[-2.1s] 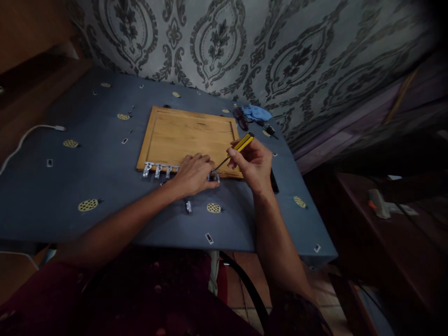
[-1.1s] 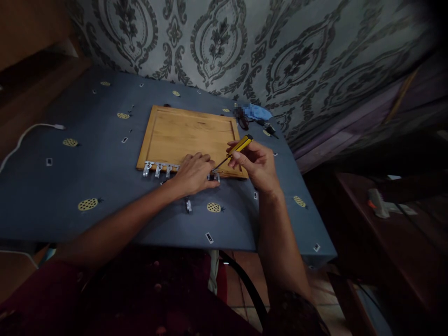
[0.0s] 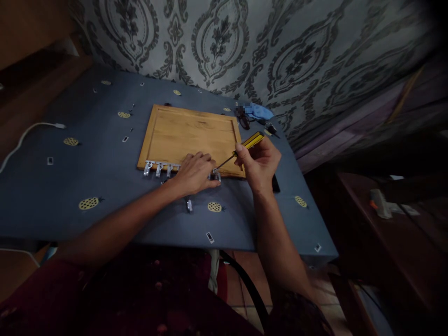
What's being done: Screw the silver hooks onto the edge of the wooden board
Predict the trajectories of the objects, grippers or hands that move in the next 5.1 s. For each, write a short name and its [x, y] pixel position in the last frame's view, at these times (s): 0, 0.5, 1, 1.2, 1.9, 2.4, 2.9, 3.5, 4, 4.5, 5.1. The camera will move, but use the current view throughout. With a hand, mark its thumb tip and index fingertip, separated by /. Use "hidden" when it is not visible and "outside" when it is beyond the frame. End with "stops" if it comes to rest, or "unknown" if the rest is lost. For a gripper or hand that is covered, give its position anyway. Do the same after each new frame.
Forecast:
yellow and black screwdriver: [242, 149] [237, 150] [236, 152] [236, 151] [238, 150] [236, 149] stops
right hand: [232, 144]/[243, 148] [226, 150]/[235, 148] [226, 154]/[234, 149] [230, 152]/[231, 147] [228, 148]/[235, 147] [228, 147]/[233, 146] [225, 149]/[232, 146] [224, 154]/[225, 148] [226, 154]/[222, 145] [222, 154]/[228, 151] [223, 151]/[231, 153]

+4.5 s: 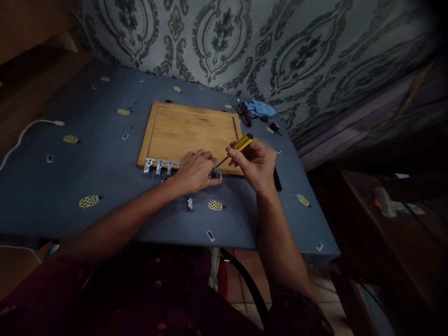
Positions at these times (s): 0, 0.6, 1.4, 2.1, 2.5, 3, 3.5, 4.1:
yellow and black screwdriver: [234, 149] [236, 149] [239, 147] [235, 150] [245, 146] [240, 147] stops
right hand: [223, 152]/[229, 148] [224, 149]/[232, 150] [230, 145]/[235, 145] [229, 150]/[226, 140] [239, 143]/[235, 135] [236, 144]/[233, 137] [233, 145]/[231, 139] [232, 145]/[230, 140]

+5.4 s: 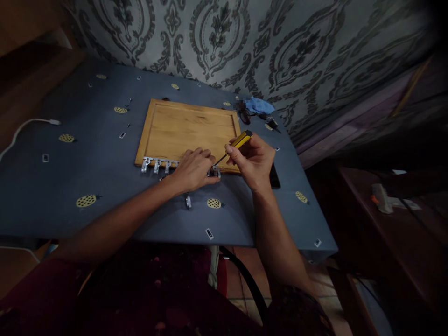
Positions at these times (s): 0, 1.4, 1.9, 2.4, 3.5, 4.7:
single silver hook: [188, 201] [188, 201] [188, 201] [188, 201] [183, 200] [120, 108]
left hand: [217, 178]/[211, 165] [217, 178]/[211, 165] [216, 178]/[211, 166] [209, 165]/[205, 160] [176, 204]/[181, 199] [126, 111]/[122, 107]
right hand: [221, 147]/[230, 147] [227, 142]/[234, 145] [227, 142]/[233, 146] [227, 143]/[233, 147] [229, 140]/[234, 141] [229, 140]/[234, 144]

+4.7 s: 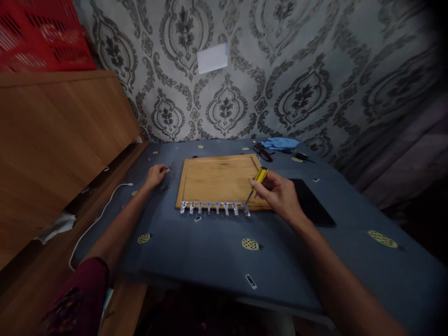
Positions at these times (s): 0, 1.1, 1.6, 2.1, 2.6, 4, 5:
single silver hook: [167, 171] [164, 188] stops
left hand: [170, 171]/[167, 168] [168, 167]/[168, 169] [224, 189]/[220, 191] [239, 205]/[232, 204] [240, 205]/[235, 205] [243, 204]/[238, 204] [250, 220]/[240, 205]

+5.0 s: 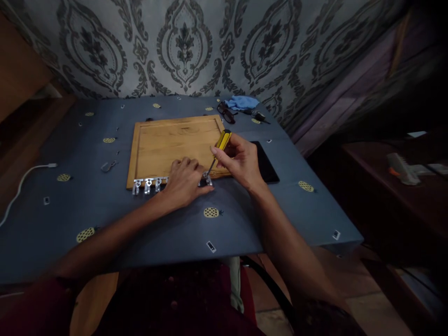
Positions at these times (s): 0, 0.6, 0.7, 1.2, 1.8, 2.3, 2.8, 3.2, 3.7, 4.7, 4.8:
yellow and black screwdriver: [220, 150] [219, 150] [224, 146] [239, 159] [239, 158] [235, 158] [223, 155] [211, 148] [214, 149] [220, 154] [220, 154]
right hand: [205, 149]/[217, 150] [204, 149]/[218, 150] [210, 144]/[222, 147] [232, 152]/[237, 156] [230, 154]/[233, 159] [226, 156]/[230, 158] [211, 154]/[218, 156] [201, 149]/[204, 144] [200, 149]/[218, 147] [213, 150]/[218, 150] [211, 150]/[219, 151]

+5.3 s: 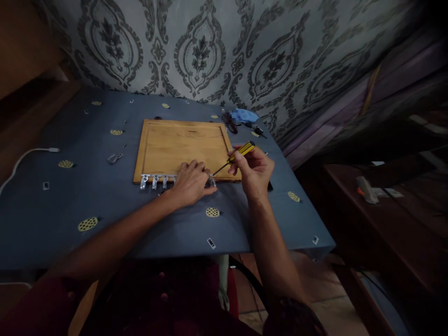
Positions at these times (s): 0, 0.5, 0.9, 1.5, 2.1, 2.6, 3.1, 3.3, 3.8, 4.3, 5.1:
right hand: [232, 153]/[231, 149] [229, 154]/[228, 151] [224, 157]/[232, 159] [225, 159]/[229, 157] [230, 154]/[230, 154] [226, 156]/[227, 156] [226, 157]/[230, 159] [229, 158]/[228, 154] [235, 151]/[238, 156] [226, 154]/[231, 158] [226, 159]/[226, 158]

